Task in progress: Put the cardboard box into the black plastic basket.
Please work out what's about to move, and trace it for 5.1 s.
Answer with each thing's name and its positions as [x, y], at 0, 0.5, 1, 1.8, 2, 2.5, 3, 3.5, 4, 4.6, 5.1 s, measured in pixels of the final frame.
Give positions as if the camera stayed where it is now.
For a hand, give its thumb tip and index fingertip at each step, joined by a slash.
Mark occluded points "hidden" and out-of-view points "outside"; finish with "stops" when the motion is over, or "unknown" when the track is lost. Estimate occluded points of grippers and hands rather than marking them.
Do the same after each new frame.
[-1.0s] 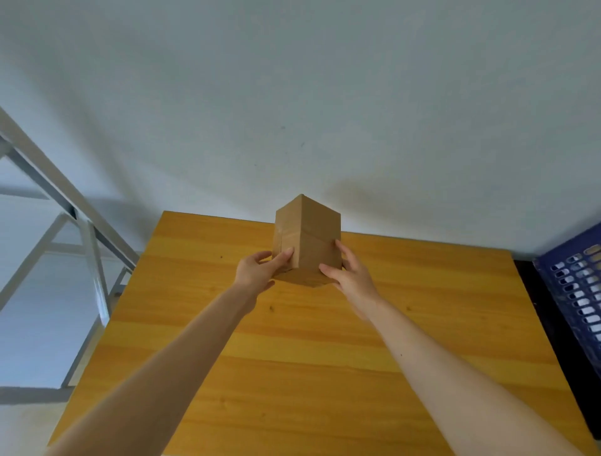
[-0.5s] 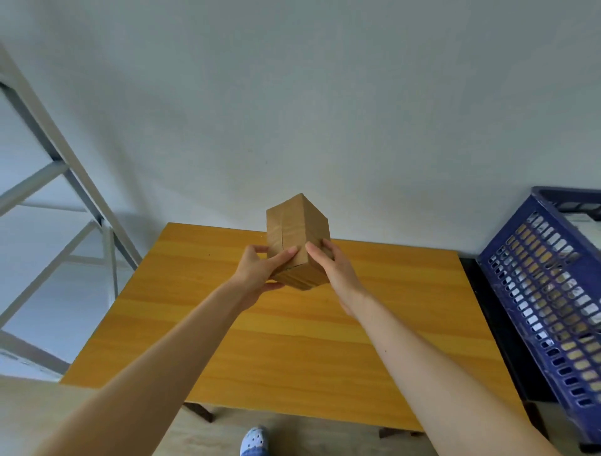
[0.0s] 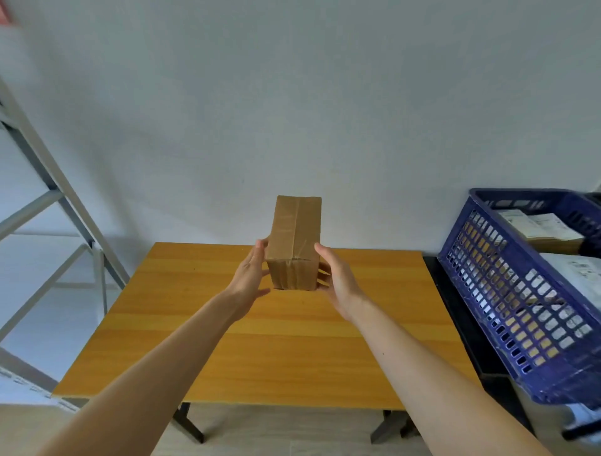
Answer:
small cardboard box with white shipping label: [295, 243] [294, 242] [291, 243] [338, 263] [385, 286] outside outside outside outside outside outside
left hand: [263, 237]/[274, 233] [287, 253]/[278, 255] [276, 263]/[264, 240] [310, 276]/[313, 264] [356, 296]/[351, 277] [585, 393]/[543, 352] outside outside outside outside outside
right hand: [312, 245]/[302, 253] [324, 252]/[324, 232] [306, 251]/[308, 240] [362, 283]/[365, 264] [414, 309]/[416, 287] outside outside outside outside outside outside

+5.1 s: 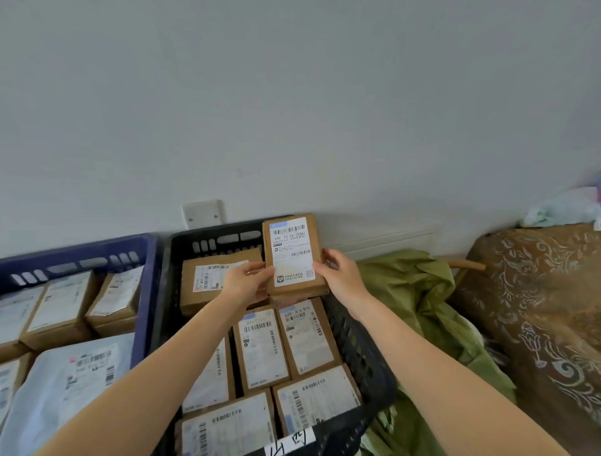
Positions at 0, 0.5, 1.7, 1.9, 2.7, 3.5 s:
small cardboard box with white shipping label: [293, 257] [280, 250] [288, 263] [288, 265] [290, 268] [289, 270]
left hand: [273, 269]/[267, 264] [264, 263]/[262, 262] [277, 273]/[263, 261] [277, 274]/[268, 251] [284, 293]/[273, 255] [258, 294]/[262, 266]
right hand: [312, 261]/[320, 248] [293, 244]/[303, 234] [285, 279]/[284, 245] [280, 284]/[278, 250] [289, 286]/[279, 253] [283, 286]/[279, 253]

